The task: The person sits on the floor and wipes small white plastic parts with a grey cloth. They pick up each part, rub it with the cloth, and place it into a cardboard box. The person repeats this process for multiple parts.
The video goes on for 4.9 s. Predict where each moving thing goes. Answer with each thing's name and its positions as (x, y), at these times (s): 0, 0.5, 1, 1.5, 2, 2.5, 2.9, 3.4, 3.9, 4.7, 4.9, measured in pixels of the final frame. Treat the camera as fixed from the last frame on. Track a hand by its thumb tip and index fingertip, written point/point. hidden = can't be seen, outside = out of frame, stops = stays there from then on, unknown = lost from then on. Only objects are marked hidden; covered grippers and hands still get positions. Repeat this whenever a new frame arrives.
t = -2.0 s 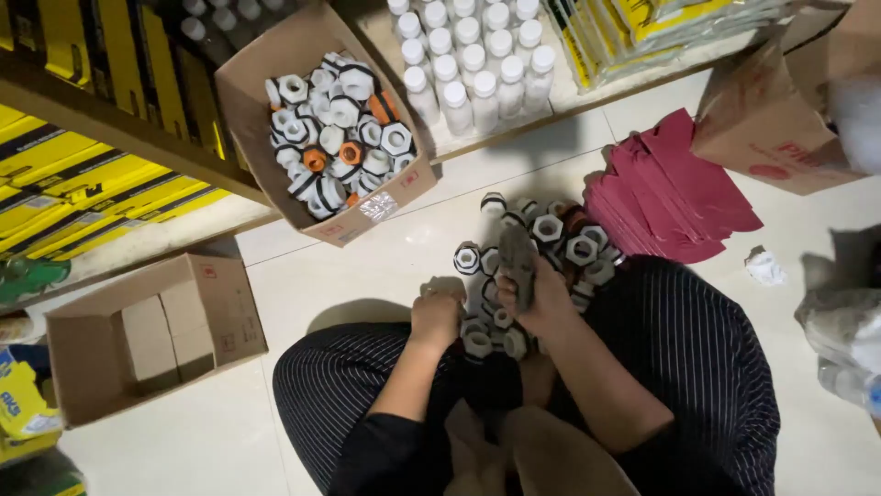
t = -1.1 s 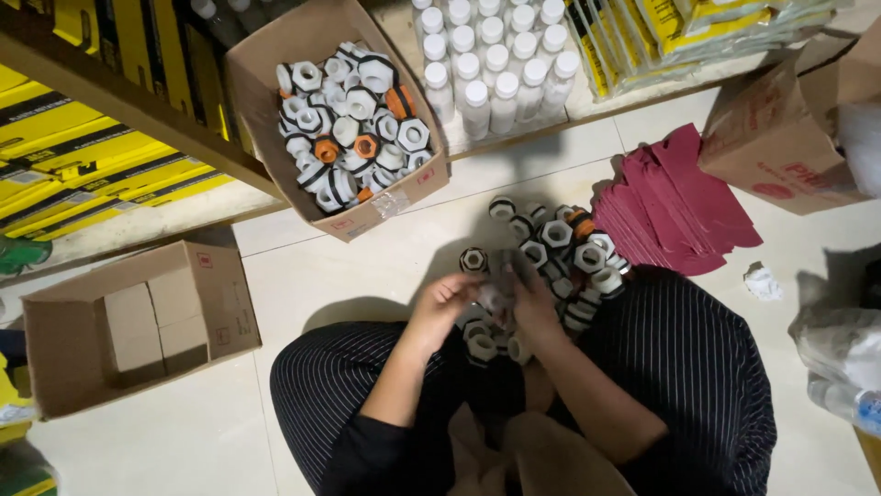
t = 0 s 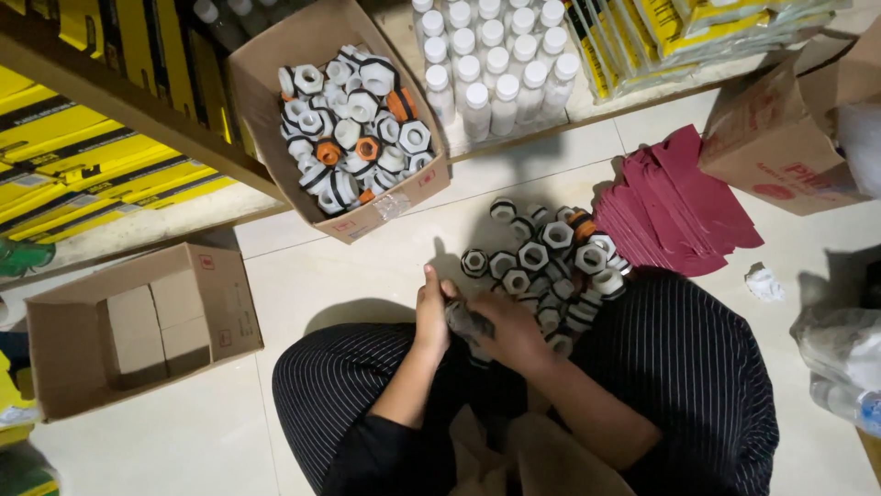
grey cloth: (468, 321) (472, 326) (549, 253) (525, 258) (489, 308) (520, 282) (492, 289) (493, 295) (491, 289) (500, 300) (508, 298)
white fitting with black ring: (483, 342) (483, 342) (483, 342) (467, 296) (472, 304) (482, 283) (472, 266) (471, 270) (470, 275) (482, 293) (485, 302)
left hand: (431, 263)/(452, 291) (424, 315)/(434, 320) (467, 280)/(453, 279) (452, 272)/(470, 308) (461, 278)/(464, 278) (496, 302)/(467, 284) (460, 267)/(454, 261) (463, 277)/(466, 253) (458, 282)/(475, 258) (484, 297)/(492, 287) (497, 318)/(492, 289)
right hand: (473, 327)/(467, 297) (468, 329)/(462, 329) (560, 245)/(547, 257) (502, 253)/(530, 238) (491, 321)/(486, 290) (528, 270)/(515, 281) (492, 299)/(496, 272) (499, 310)/(498, 275) (508, 290)/(503, 302) (504, 277)/(507, 285) (498, 272)/(517, 276)

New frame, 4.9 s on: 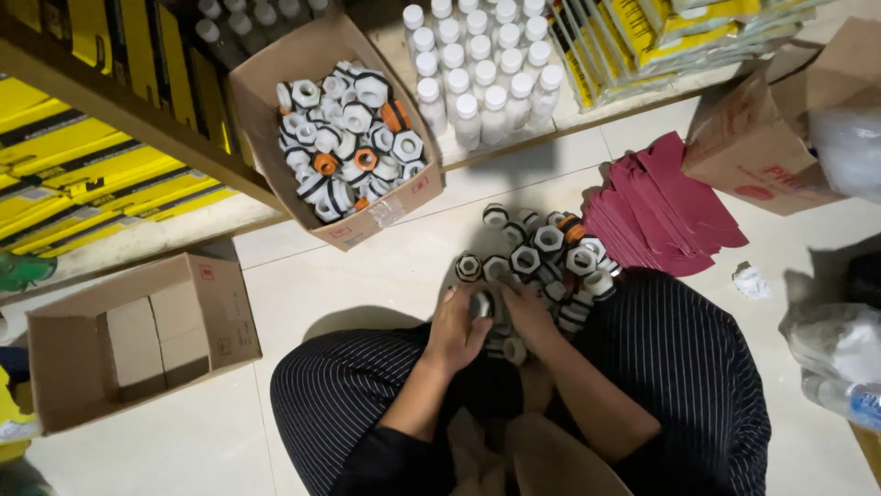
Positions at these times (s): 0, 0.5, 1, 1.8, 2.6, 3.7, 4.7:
grey cloth: (502, 300) (486, 309) (502, 293) (532, 278) (482, 281) (491, 312) (475, 315)
white fitting with black ring: (480, 304) (471, 299) (430, 234) (282, 103) stops
white fitting with black ring: hidden hidden hidden (457, 310) (465, 274) (471, 281) (457, 305)
left hand: (490, 316)/(486, 289) (460, 293)/(462, 266) (452, 261)/(432, 251) (485, 336)/(471, 314) (475, 289)/(469, 265) (465, 284)/(468, 255) (448, 273)/(463, 280)
right hand: (493, 274)/(511, 279) (475, 277)/(476, 293) (496, 260)/(490, 275) (535, 241)/(517, 253) (488, 294)/(483, 262) (480, 284)/(481, 284) (489, 328)/(471, 315)

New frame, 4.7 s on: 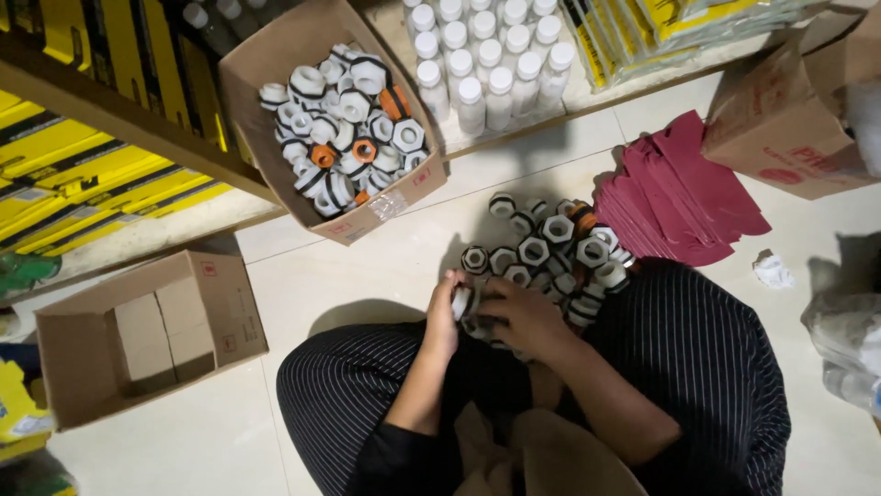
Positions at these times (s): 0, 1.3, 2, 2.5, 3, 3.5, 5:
grey cloth: (480, 311) (488, 293) (488, 298) (480, 300) (468, 315) (466, 320) (555, 260)
left hand: (452, 268)/(468, 274) (464, 286)/(483, 293) (436, 278)/(468, 280) (438, 271)/(476, 275) (425, 274)/(465, 274) (416, 281)/(449, 290) (481, 272)/(485, 253)
right hand: (495, 324)/(477, 311) (482, 295)/(497, 272) (478, 308)/(490, 278) (479, 311)/(488, 279) (462, 322)/(461, 298) (462, 327)/(459, 296) (559, 231)/(563, 253)

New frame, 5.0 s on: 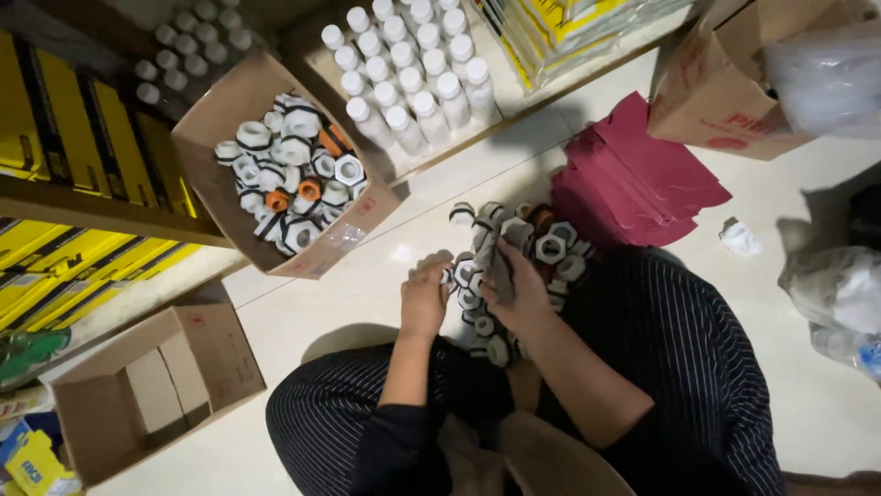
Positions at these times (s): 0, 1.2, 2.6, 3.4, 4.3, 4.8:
grey cloth: (497, 269) (438, 326) (507, 258) (515, 255) (470, 289) (465, 305)
small white fitting with black ring: (449, 277) (432, 324) (331, 277) hidden hidden hidden
left hand: (448, 286)/(449, 267) (423, 298)/(436, 299) (322, 290)/(318, 270) (453, 295)/(436, 286) (422, 271)/(435, 264) (424, 282)/(439, 268)
right hand: (497, 239)/(501, 261) (440, 334)/(425, 303) (483, 243)/(522, 254) (531, 234)/(524, 254) (463, 292)/(468, 271) (464, 297)/(467, 272)

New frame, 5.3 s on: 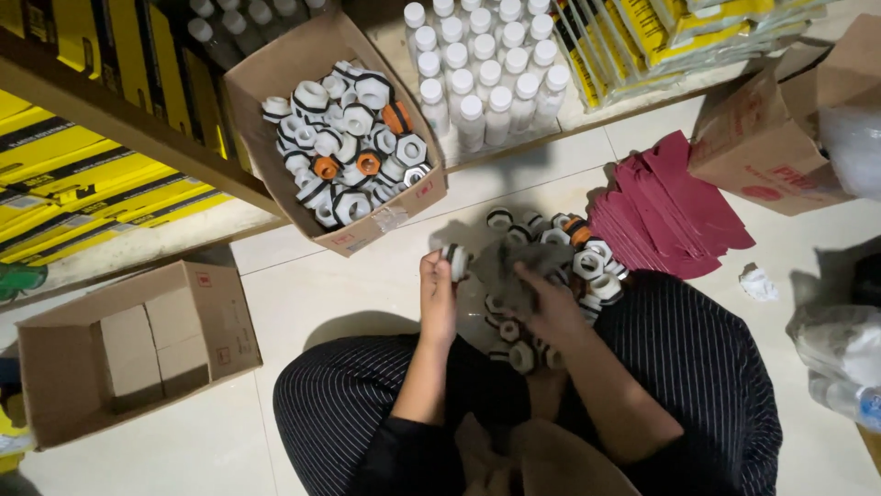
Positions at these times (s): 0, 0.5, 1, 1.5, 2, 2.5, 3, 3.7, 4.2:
grey cloth: (515, 273) (462, 303) (514, 289) (564, 233) (547, 251) (484, 288) (532, 293) (544, 271) (516, 282)
white fitting with black ring: (454, 262) (456, 279) (492, 300) (297, 121) stops
white fitting with black ring: hidden hidden hidden hidden (482, 285) (493, 291) (504, 298) (524, 305) (494, 293)
left hand: (435, 262)/(445, 255) (451, 270)/(460, 260) (495, 306)/(488, 279) (444, 237)/(414, 213) (510, 311)/(501, 293) (472, 280)/(479, 278) (499, 292)/(513, 295) (512, 313)/(520, 300) (512, 323)/(506, 308)
right hand: (511, 311)/(522, 260) (479, 325)/(479, 309) (518, 269)/(498, 273) (607, 238)/(600, 252) (550, 246)/(569, 280) (508, 312)/(489, 251) (529, 254)/(530, 295) (540, 240)/(534, 256) (489, 264)/(515, 271)

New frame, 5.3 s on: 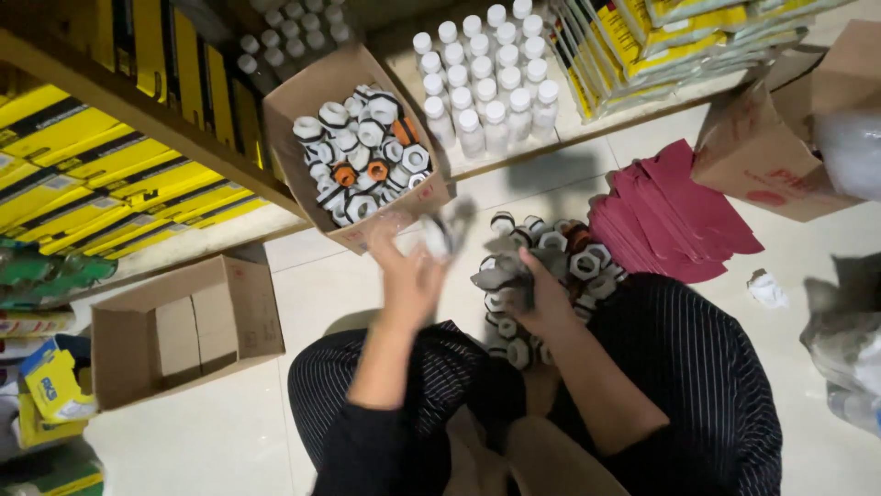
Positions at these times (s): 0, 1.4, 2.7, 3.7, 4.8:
grey cloth: (518, 273) (492, 301) (503, 288) (516, 287) (542, 266)
white fitting with black ring: (434, 237) (304, 111) stops
white fitting with black ring: hidden (474, 311) (480, 301) (487, 298) (380, 241)
left hand: (448, 254)/(407, 226) (480, 301)/(491, 288) (492, 299)/(482, 323) (485, 294)/(489, 317) (382, 245)/(377, 253)
right hand: (518, 249)/(510, 268) (470, 291)/(488, 287) (499, 279)/(504, 288) (499, 263)/(506, 275) (528, 251)/(535, 247)

